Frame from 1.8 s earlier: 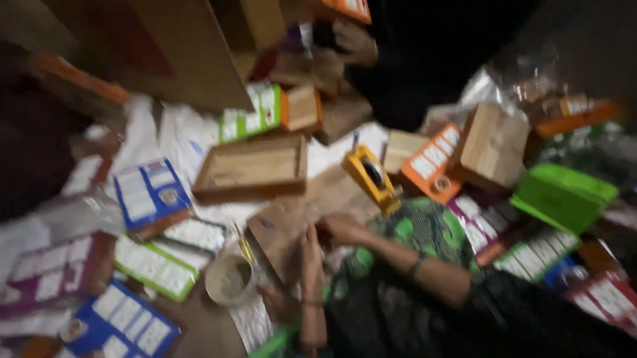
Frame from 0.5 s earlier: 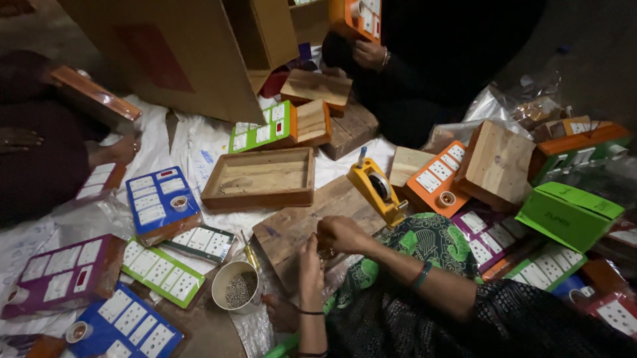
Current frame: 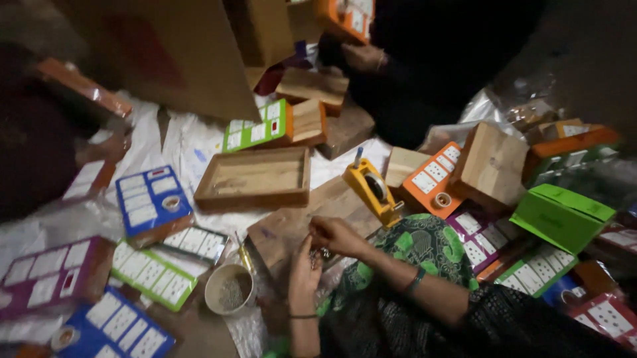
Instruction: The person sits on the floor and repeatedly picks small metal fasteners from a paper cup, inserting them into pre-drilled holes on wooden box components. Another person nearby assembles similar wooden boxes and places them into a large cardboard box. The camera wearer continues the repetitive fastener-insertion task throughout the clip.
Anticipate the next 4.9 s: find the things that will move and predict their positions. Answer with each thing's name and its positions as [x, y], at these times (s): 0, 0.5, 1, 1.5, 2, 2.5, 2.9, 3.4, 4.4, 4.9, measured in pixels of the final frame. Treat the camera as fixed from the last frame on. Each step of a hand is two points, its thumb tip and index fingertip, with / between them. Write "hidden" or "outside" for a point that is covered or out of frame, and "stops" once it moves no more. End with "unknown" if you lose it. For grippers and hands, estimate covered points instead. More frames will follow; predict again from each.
handful of small metal screws: [316, 261] [318, 256] [309, 249] [300, 253] [297, 254] [297, 254] [296, 253] [295, 253] [296, 261] [299, 262]
left hand: [308, 237]/[313, 238] [316, 236]/[321, 239] [314, 234]/[315, 241] [304, 241]/[303, 244] [300, 242]/[300, 246] [299, 243]/[300, 247] [299, 243]/[299, 247] [299, 242]/[298, 248] [294, 244]/[298, 249] [294, 245]/[298, 249]
right hand: [313, 239]/[313, 234] [324, 236]/[324, 234] [325, 229]/[323, 229] [314, 246]/[309, 241] [309, 241]/[307, 237] [307, 245]/[302, 239] [306, 243]/[304, 238] [306, 242]/[304, 238] [484, 32]/[476, 26] [526, 26]/[519, 25]

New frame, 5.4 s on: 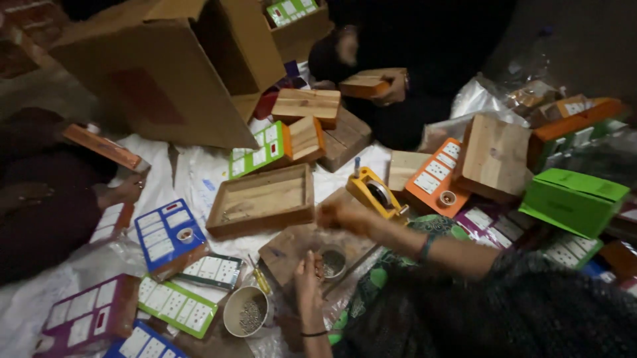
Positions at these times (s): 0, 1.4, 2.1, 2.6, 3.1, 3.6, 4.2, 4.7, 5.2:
handful of small metal screws: [318, 267] [328, 277] [331, 271] [317, 266] stops
left hand: [310, 252]/[318, 258] [312, 254]/[328, 252] [324, 256]/[329, 262] [319, 254]/[325, 259] [317, 253]/[321, 260] stops
right hand: [320, 217]/[314, 214] [324, 267]/[324, 262] [331, 251]/[330, 250] [325, 253]/[323, 247] [325, 256]/[323, 252] [327, 257]/[319, 252] [327, 258]/[319, 251] [324, 251]/[319, 245] [320, 252]/[319, 250]

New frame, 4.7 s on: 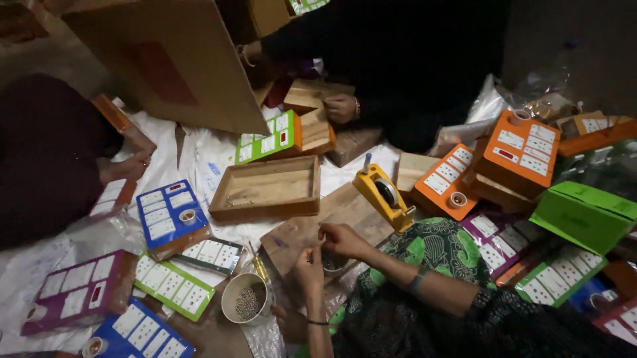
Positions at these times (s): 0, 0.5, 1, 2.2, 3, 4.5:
right hand: [327, 246]/[322, 239] [322, 246]/[321, 244] [319, 256]/[314, 249] [325, 229]/[326, 229] [323, 241]/[322, 235] [329, 247]/[322, 244]

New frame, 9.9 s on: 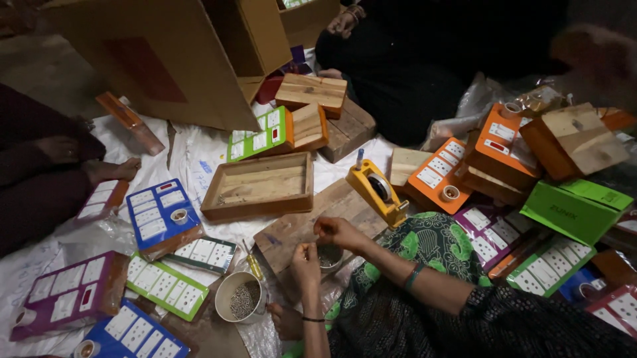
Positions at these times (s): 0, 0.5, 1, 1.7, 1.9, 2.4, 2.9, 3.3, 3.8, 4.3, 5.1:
handful of small metal screws: [311, 255] [310, 256] [319, 261] [320, 259] [322, 261] [319, 261] [319, 261] [319, 264] [323, 263] [319, 260] [314, 255]
right hand: [319, 244]/[319, 239] [317, 244]/[317, 245] [316, 253]/[313, 251] [318, 242]/[319, 241] [324, 243]/[323, 238] [321, 241]/[322, 239] [321, 245]/[320, 242] [323, 242]/[322, 242] [324, 243]/[318, 244] [326, 245]/[320, 238] [324, 247]/[320, 244]

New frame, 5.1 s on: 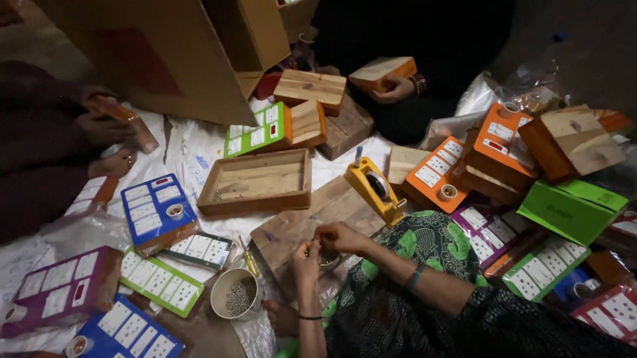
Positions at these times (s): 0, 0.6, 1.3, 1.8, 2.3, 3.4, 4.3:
left hand: [316, 241]/[319, 247] [316, 241]/[320, 247] [315, 240]/[320, 246] [315, 241]/[320, 246] [315, 242]/[319, 248] [308, 240]/[317, 241] [306, 237]/[317, 234]
right hand: [322, 244]/[318, 241] [322, 246]/[317, 242] [321, 241]/[316, 236] [322, 243]/[317, 242] [319, 240]/[316, 237] [323, 229]/[322, 230] [318, 254]/[315, 251]

